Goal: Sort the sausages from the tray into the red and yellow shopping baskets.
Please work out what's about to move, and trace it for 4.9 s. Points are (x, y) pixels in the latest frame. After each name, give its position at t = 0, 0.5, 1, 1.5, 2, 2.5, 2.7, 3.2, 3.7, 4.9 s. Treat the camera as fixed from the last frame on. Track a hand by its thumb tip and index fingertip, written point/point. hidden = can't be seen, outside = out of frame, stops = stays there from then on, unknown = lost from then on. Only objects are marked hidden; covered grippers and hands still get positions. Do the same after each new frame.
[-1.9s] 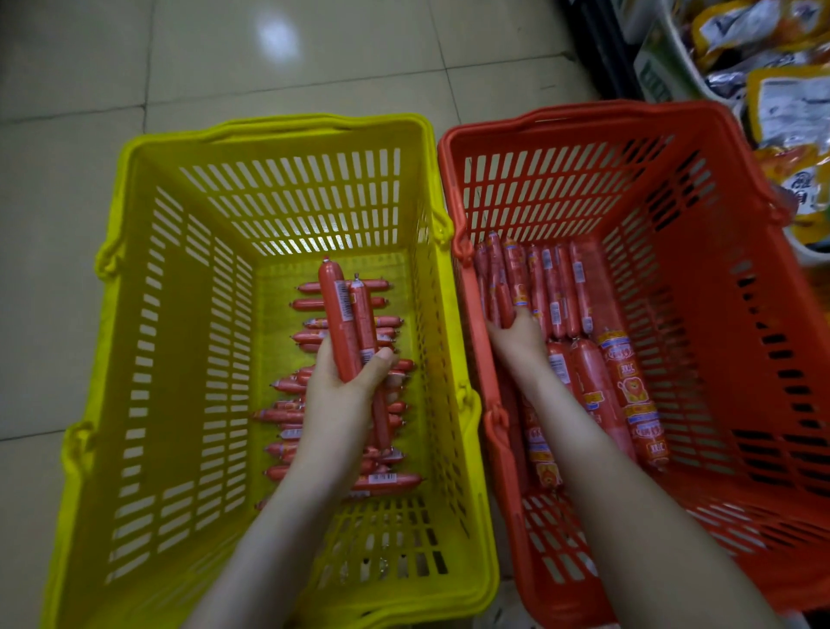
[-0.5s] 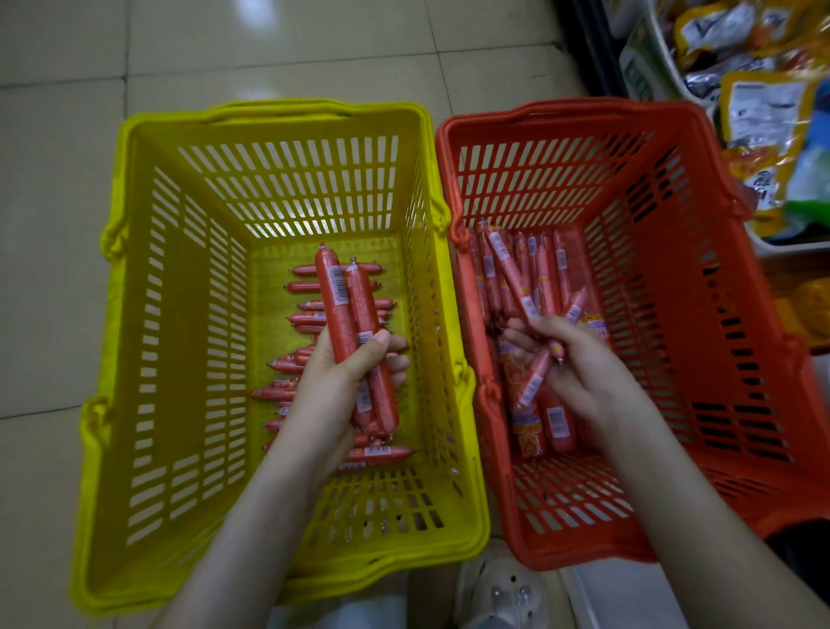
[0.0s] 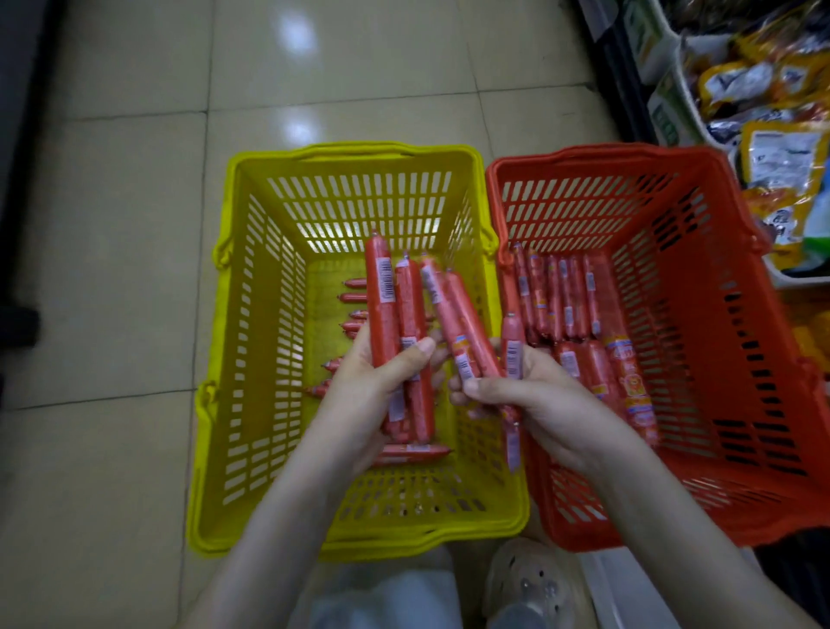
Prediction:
pair of thick red sausages: (398, 331) (237, 345) (319, 352) (531, 345) (579, 345) hidden hidden hidden hidden hidden
bunch of thin red sausages: (480, 348) (380, 373) (373, 373) (373, 373) hidden hidden hidden hidden hidden hidden
thin pink sausage: hidden hidden hidden hidden hidden hidden (498, 316) (541, 303) (382, 326) hidden
left hand: (421, 348)/(416, 316) (277, 360)/(254, 341) (325, 376)/(307, 340) (498, 393)/(496, 349) (540, 342)/(531, 293) (534, 338)/(530, 290) (535, 339)/(529, 291) (370, 398)/(376, 351) (344, 405)/(350, 391) (385, 433)/(374, 376)
right hand: (454, 398)/(446, 367) (380, 397)/(367, 370) (371, 369)/(374, 297) (493, 344)/(503, 334) (547, 375)/(585, 336) (510, 341)/(527, 296) (503, 367)/(496, 329) (531, 311)/(525, 312) (403, 342)/(395, 321) (429, 434)/(399, 370)

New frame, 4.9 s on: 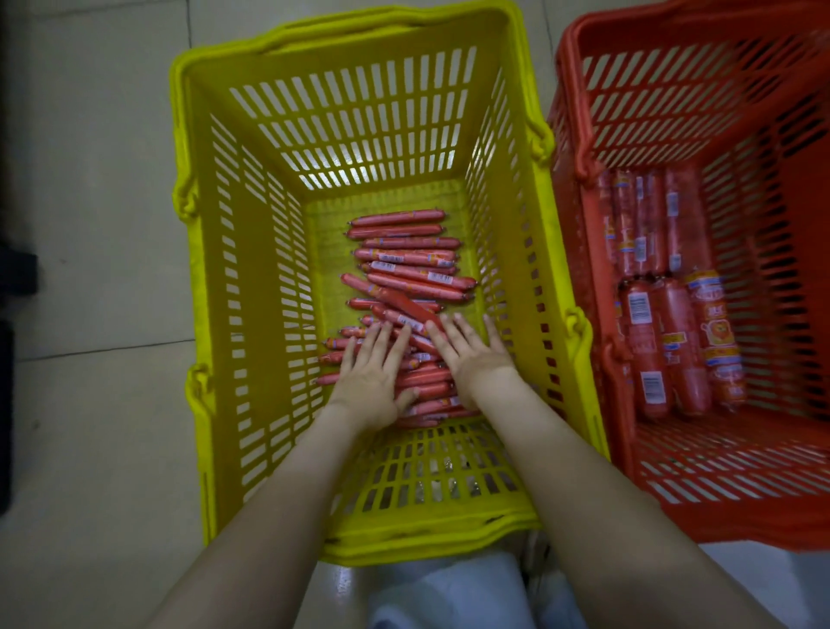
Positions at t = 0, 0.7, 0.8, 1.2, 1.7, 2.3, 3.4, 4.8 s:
left hand: (419, 387)/(405, 324) (416, 365)/(399, 320) (415, 363)/(406, 317) (661, 457)/(618, 249) unknown
right hand: (468, 388)/(433, 317) (447, 379)/(421, 325) (447, 364)/(429, 309) outside unknown

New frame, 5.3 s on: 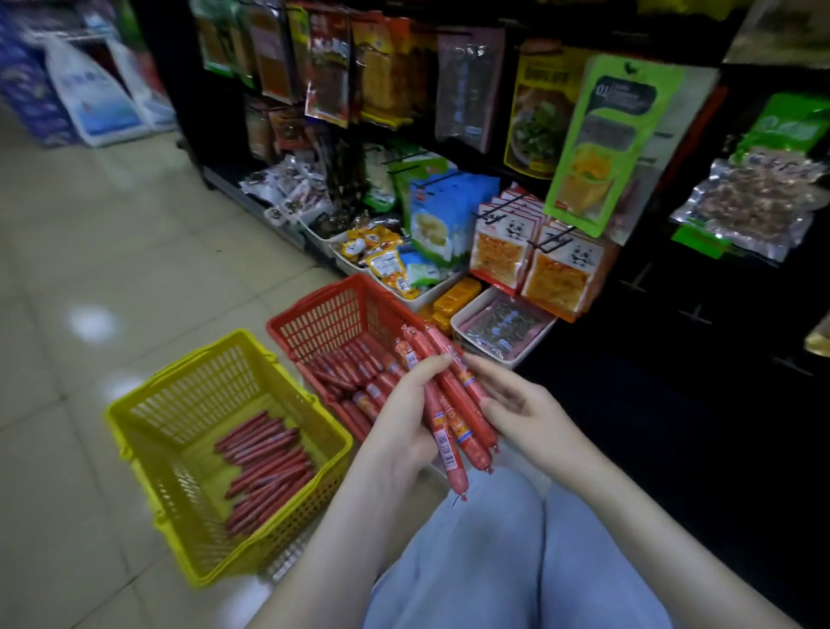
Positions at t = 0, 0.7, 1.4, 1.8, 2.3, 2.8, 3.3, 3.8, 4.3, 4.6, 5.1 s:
bunch of three thin red sausages: (460, 385) (550, 451) (328, 426) (281, 389) (271, 392) (265, 465) (263, 459) (266, 454) hidden hidden hidden
thin sausage with barcode label: (440, 425) (531, 509) (293, 508) (253, 453) (214, 451) (220, 496) (233, 495) (245, 487) (250, 445) hidden hidden
thick sausage with orange label: (450, 409) (534, 476) (298, 475) (254, 423) (214, 433) (212, 482) (216, 489) (227, 480) (236, 464) (259, 394) (334, 370)
left hand: (461, 361)/(476, 372) (541, 423)/(561, 438) (303, 430)/(322, 426) (258, 385)/(276, 384) (209, 408)/(227, 405) (207, 464)/(211, 464) (203, 473)/(211, 475) (213, 458)/(232, 468) (224, 454)/(233, 451) (258, 389)/(262, 390) (318, 375)/(310, 361)
right hand: (479, 407)/(460, 360) (549, 489)/(538, 430) (306, 473)/(288, 440) (260, 422)/(248, 408) (266, 407)/(260, 400) (281, 469)/(275, 465) (256, 475)/(252, 461) (261, 476)/(253, 467) (253, 447)/(251, 445) (275, 398)/(267, 384) (338, 392)/(333, 370)

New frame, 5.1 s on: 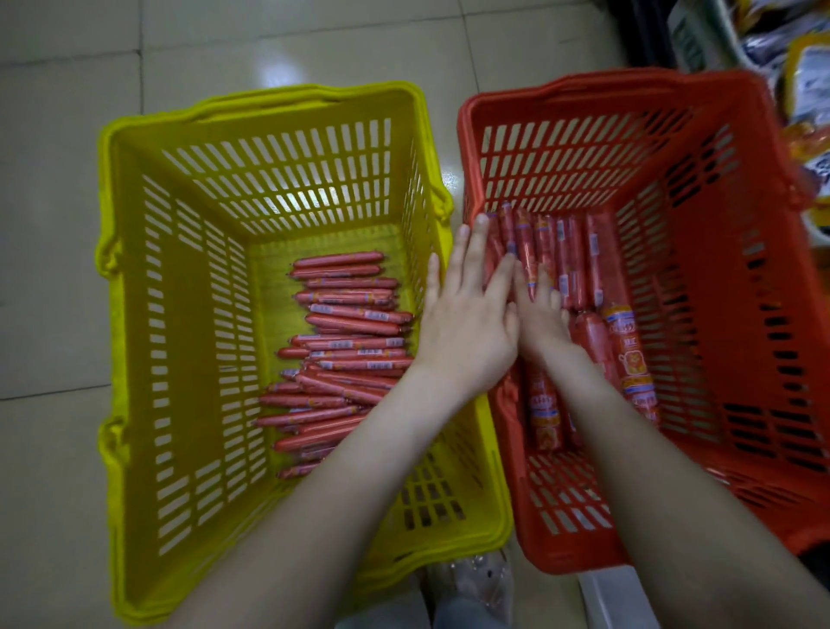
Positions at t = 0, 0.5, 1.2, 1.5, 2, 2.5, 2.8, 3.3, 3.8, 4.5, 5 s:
left hand: (507, 306)/(506, 256) (541, 339)/(532, 275) unknown
right hand: (504, 309)/(519, 262) (678, 405)/(701, 341) unknown

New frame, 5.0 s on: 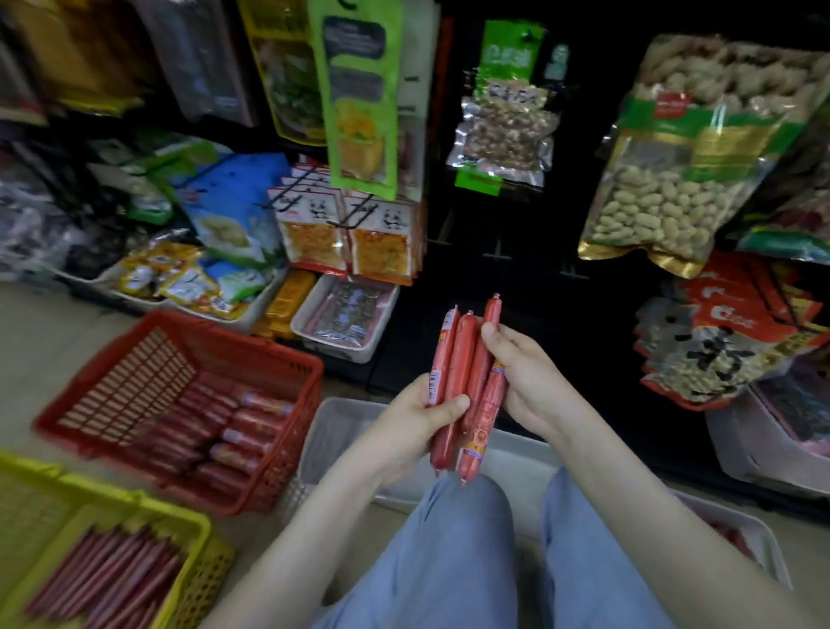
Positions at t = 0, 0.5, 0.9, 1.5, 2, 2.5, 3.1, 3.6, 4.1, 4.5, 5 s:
bunch of thin red sausages: (482, 386) (432, 412) (521, 420) (528, 446) (267, 452) (122, 402) (64, 529) (97, 603) outside hidden hidden
thin sausage with barcode label: (441, 363) (383, 381) (462, 398) (445, 414) (109, 492) (49, 442) (46, 535) hidden hidden hidden hidden
thick sausage with orange label: (455, 386) (405, 405) (484, 426) (470, 433) (152, 505) (79, 438) (6, 535) outside outside (98, 504) (155, 439)
left hand: (471, 400)/(473, 387) (433, 436)/(419, 390) (521, 476)/(498, 409) (502, 484)/(484, 421) (170, 521)/(179, 481) (105, 460)/(95, 436) (49, 563)/outside outside outside (60, 542)/(9, 542) (144, 468)/(123, 453)
right hand: (481, 323)/(456, 327) (411, 350)/(415, 323) (507, 351)/(496, 345) (485, 396)/(471, 402) (239, 400)/(230, 380) (101, 382)/(92, 386) (37, 537)/(27, 536) outside (72, 616)/(11, 595) (125, 492)/(106, 474) (163, 464)/(153, 443)

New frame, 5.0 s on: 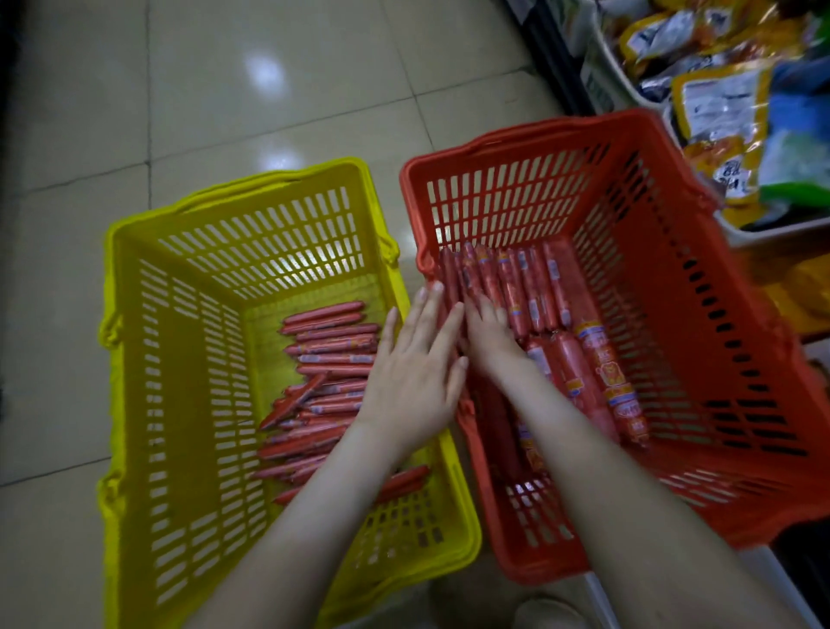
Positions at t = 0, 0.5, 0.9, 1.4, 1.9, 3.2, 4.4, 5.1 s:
left hand: (462, 357)/(455, 305) (695, 474)/(646, 323) unknown
right hand: (458, 326)/(468, 289) (821, 470)/outside unknown

